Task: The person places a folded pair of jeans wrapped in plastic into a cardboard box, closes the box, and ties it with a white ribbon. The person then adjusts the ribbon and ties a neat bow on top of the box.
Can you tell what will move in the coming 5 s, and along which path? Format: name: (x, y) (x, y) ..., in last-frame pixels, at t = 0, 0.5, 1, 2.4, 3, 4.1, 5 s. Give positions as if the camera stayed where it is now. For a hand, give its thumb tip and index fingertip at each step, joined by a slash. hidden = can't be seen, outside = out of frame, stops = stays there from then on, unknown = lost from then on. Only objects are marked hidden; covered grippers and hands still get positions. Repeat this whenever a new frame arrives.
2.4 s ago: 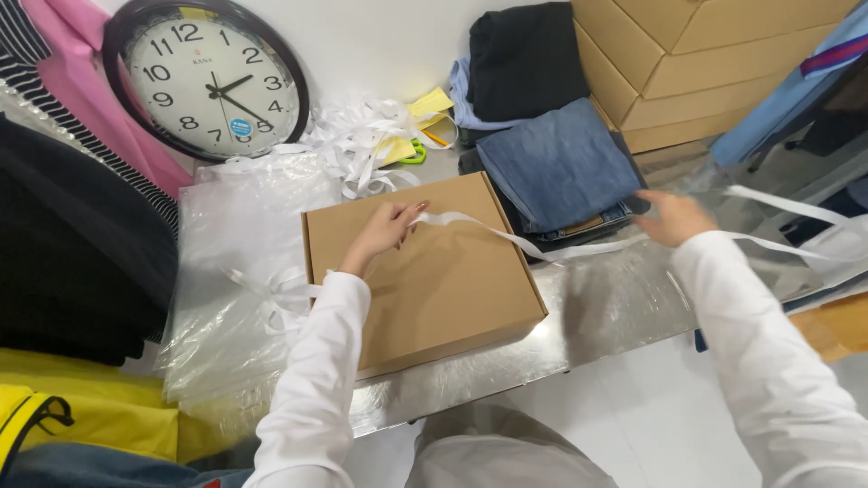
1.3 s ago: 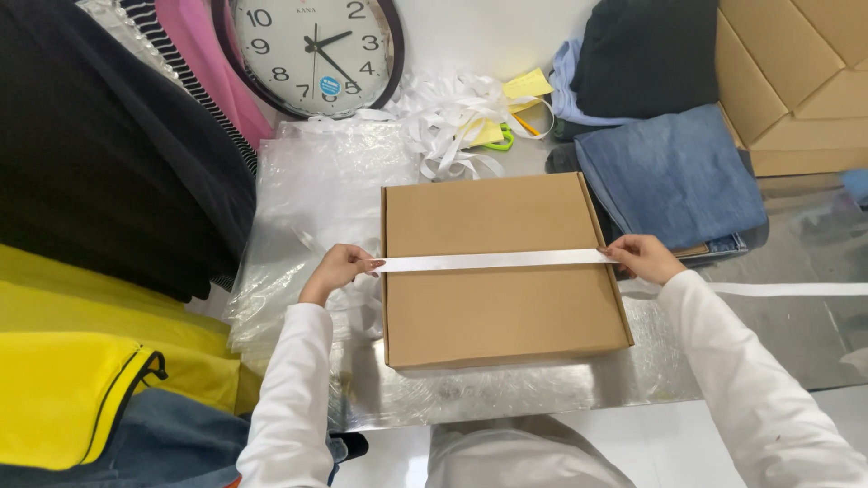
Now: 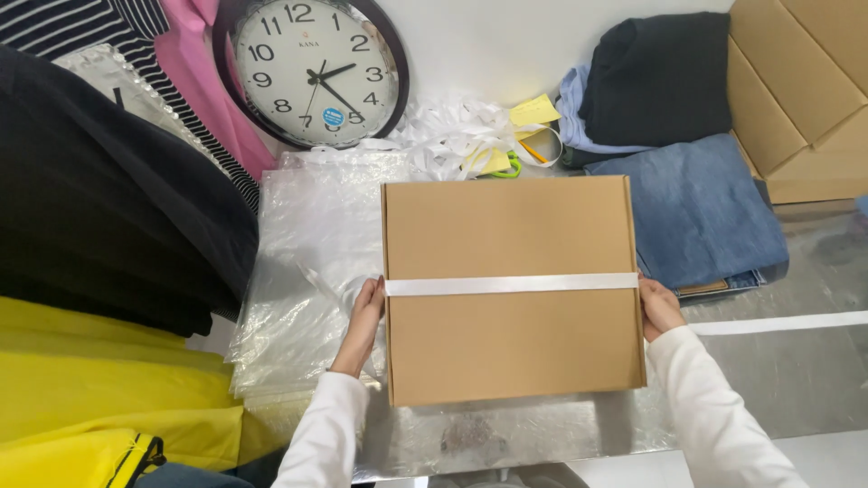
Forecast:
brown cardboard box: (511, 289) (528, 185) (530, 201) (525, 353) stops
long white ribbon: (511, 283) (517, 228) (520, 245) (761, 336) (739, 325) (730, 314) (715, 316)
left hand: (382, 282)/(389, 294) (388, 206)/(388, 212) (388, 221)/(390, 229) (389, 369)/(386, 372) (378, 355)/(330, 363) (366, 357)/(359, 367) (366, 367)/(357, 378)
right hand: (634, 272)/(629, 276) (659, 197)/(655, 201) (661, 213)/(659, 215) (656, 332)/(652, 334) (638, 318)/(677, 311) (661, 318)/(646, 324) (635, 313)/(634, 332)

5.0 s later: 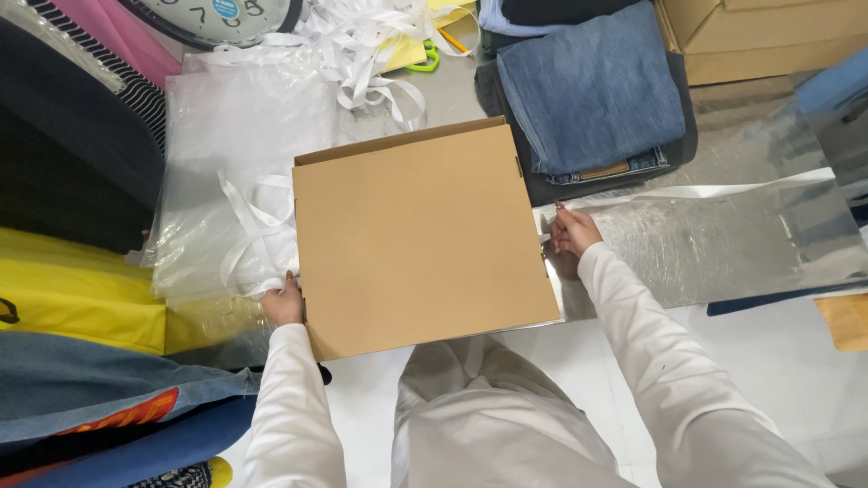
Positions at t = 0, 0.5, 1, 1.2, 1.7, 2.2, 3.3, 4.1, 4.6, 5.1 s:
long white ribbon: (624, 198) (566, 169) (461, 171) (374, 174) (368, 187) (420, 186) (354, 207) (413, 199) (421, 201) (423, 212)
left hand: (292, 266)/(287, 277) (287, 223)/(287, 208) (389, 207)/(392, 221) (425, 205)/(428, 192) (404, 171)/(420, 208) (395, 177)/(427, 196) (414, 193)/(420, 219) (407, 188)/(417, 213) (406, 194)/(419, 216) (407, 183)/(401, 206)
right hand: (556, 204)/(554, 223) (551, 163)/(540, 176) (406, 150)/(407, 169) (334, 161)/(331, 168) (330, 134)/(351, 185) (641, 164)/(671, 146) (280, 152)/(291, 175) (447, 176)/(456, 181) (434, 184)/(439, 188) (461, 228)/(464, 232)

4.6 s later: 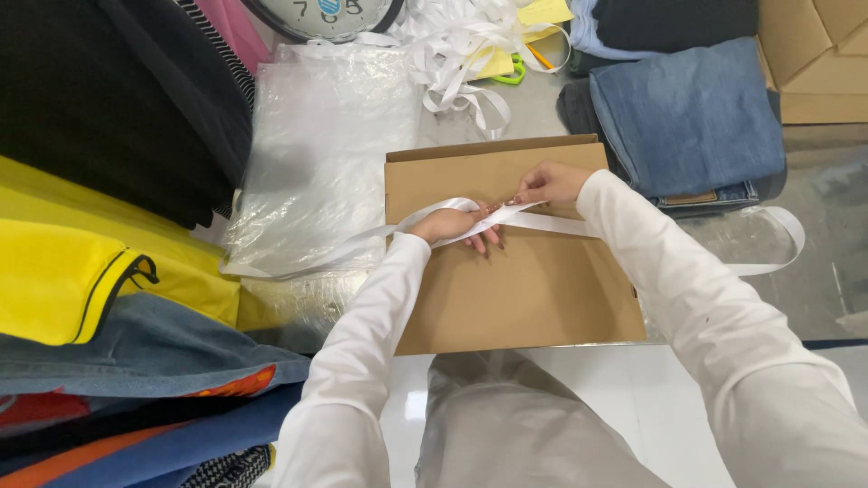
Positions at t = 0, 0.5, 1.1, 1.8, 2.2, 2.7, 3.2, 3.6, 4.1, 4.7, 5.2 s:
brown cardboard box: (509, 249) (509, 249) (509, 249) (509, 249) (510, 251) (510, 258) (562, 142) (543, 53) (527, 38) (530, 229) (529, 253)
long white ribbon: (502, 216) (508, 227) (526, 228) (526, 227) (524, 238) (525, 244) (536, 149) (518, 99) (505, 108) (540, 218) (538, 247)
left hand: (492, 207)/(500, 231) (502, 197)/(481, 219) (475, 148)/(484, 161) (500, 129)/(498, 138) (495, 130)/(486, 142) (463, 125)/(459, 141) (389, 69)/(410, 79) (382, 70)/(394, 73) (364, 99)/(380, 104) (384, 214)/(397, 215) (410, 259)/(409, 271)
right hand: (516, 200)/(519, 204) (546, 248)/(547, 252) (570, 299)/(564, 302) (568, 346)/(565, 355) (557, 359)/(554, 347) (574, 368)/(571, 359) (671, 228)/(664, 232) (687, 93)/(672, 111) (659, 75)/(650, 84) (655, 229)/(650, 233) (658, 273)/(641, 252)

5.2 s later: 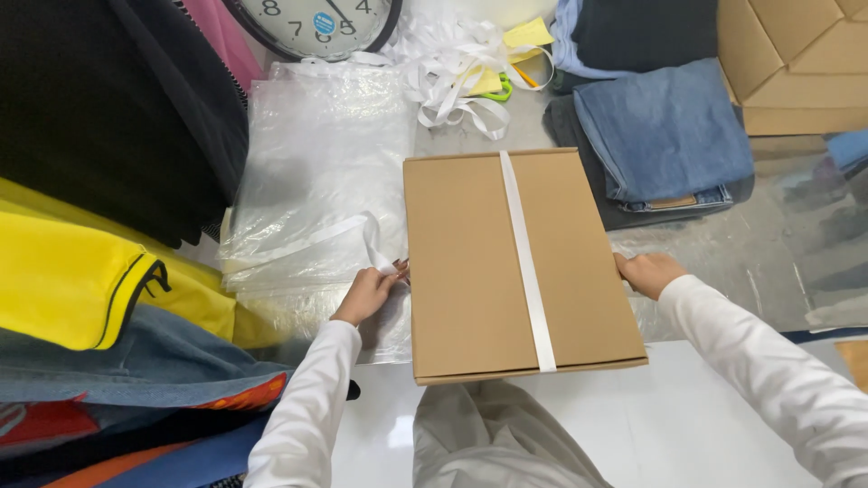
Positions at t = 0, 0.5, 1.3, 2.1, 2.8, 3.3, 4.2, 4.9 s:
long white ribbon: (525, 258) (519, 262) (517, 266) (512, 228) (512, 213) (525, 210) (506, 237) (515, 242)
left hand: (403, 273)/(402, 285) (400, 248)/(398, 259) (462, 204)/(468, 209) (516, 219)/(524, 223) (525, 205)/(520, 247) (523, 199)/(535, 232) (496, 219)/(487, 243) (495, 178)/(485, 188)
right hand: (636, 279)/(619, 260) (644, 253)/(653, 247) (628, 181)/(638, 161) (426, 191)/(421, 166) (504, 163)/(496, 191) (624, 172)/(618, 173) (547, 251)/(550, 254) (555, 338)/(553, 347)

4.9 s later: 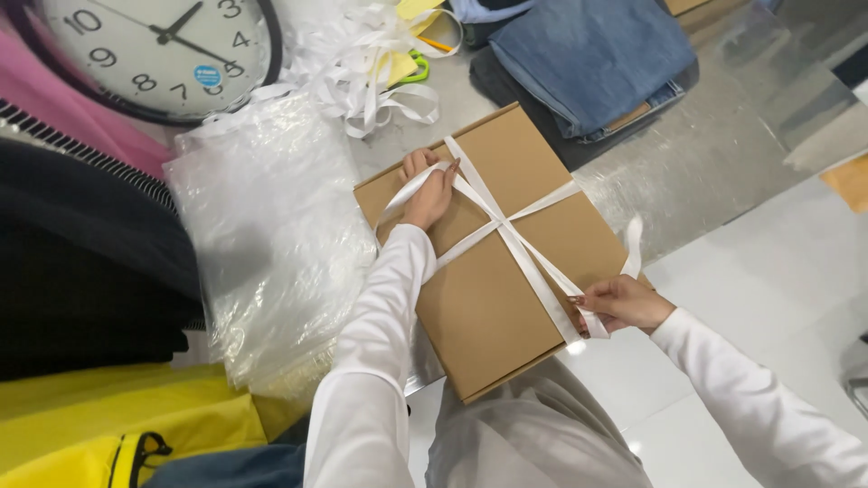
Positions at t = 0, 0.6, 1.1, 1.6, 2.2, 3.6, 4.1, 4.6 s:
brown cardboard box: (499, 251) (496, 247) (471, 198) (442, 199) stops
long white ribbon: (500, 222) (501, 223) (456, 175) (427, 185) (440, 184) (442, 184) stops
left hand: (455, 168)/(448, 180) (471, 161)/(465, 163) (371, 170)/(368, 176) (358, 208)/(355, 206) (414, 168)/(415, 167) (437, 185)/(415, 182) (443, 190)/(424, 184) (445, 191)/(415, 179)
right hand: (576, 300)/(577, 307) (567, 314)/(565, 319) (586, 176)/(583, 178) (513, 135)/(516, 142) (524, 111)/(525, 120) (461, 205)/(453, 182) (446, 194)/(447, 186) (463, 200)/(468, 195)

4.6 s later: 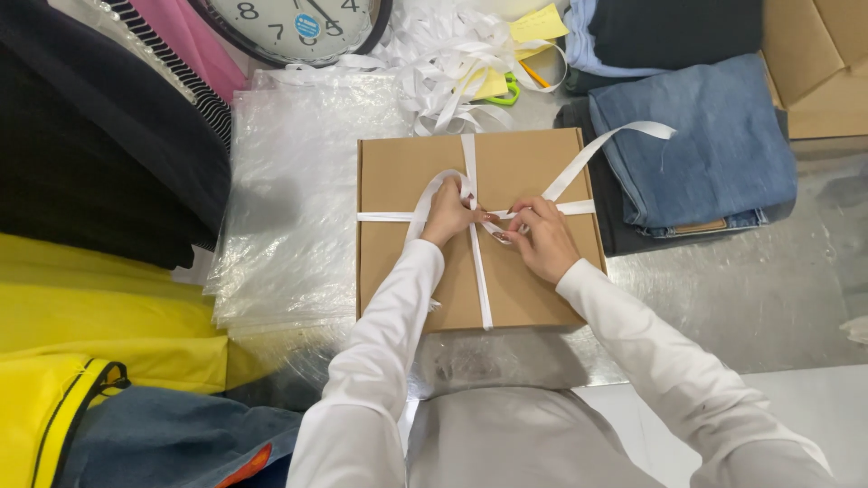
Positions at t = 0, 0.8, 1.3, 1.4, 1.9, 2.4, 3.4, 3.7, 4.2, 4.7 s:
long white ribbon: (488, 218) (489, 223) (487, 227) (486, 228) (493, 230) (485, 228) (479, 214) (474, 213) (469, 216) (472, 220)
left hand: (489, 219)/(465, 196) (496, 219)/(469, 199) (493, 221)/(467, 199) (491, 221)/(466, 200) (492, 217)/(463, 202) (490, 220)/(464, 200) (445, 216)/(462, 225) (374, 244)/(389, 248) (439, 228)/(429, 207) (456, 248)/(452, 259)
right hand: (503, 236)/(511, 233) (586, 247)/(582, 240) (506, 251)/(515, 245) (517, 258)/(526, 251) (693, 346)/(716, 324) (503, 252)/(509, 250) (486, 170)/(485, 169) (468, 179)/(467, 179) (463, 181)/(463, 182) (454, 194)/(456, 187)

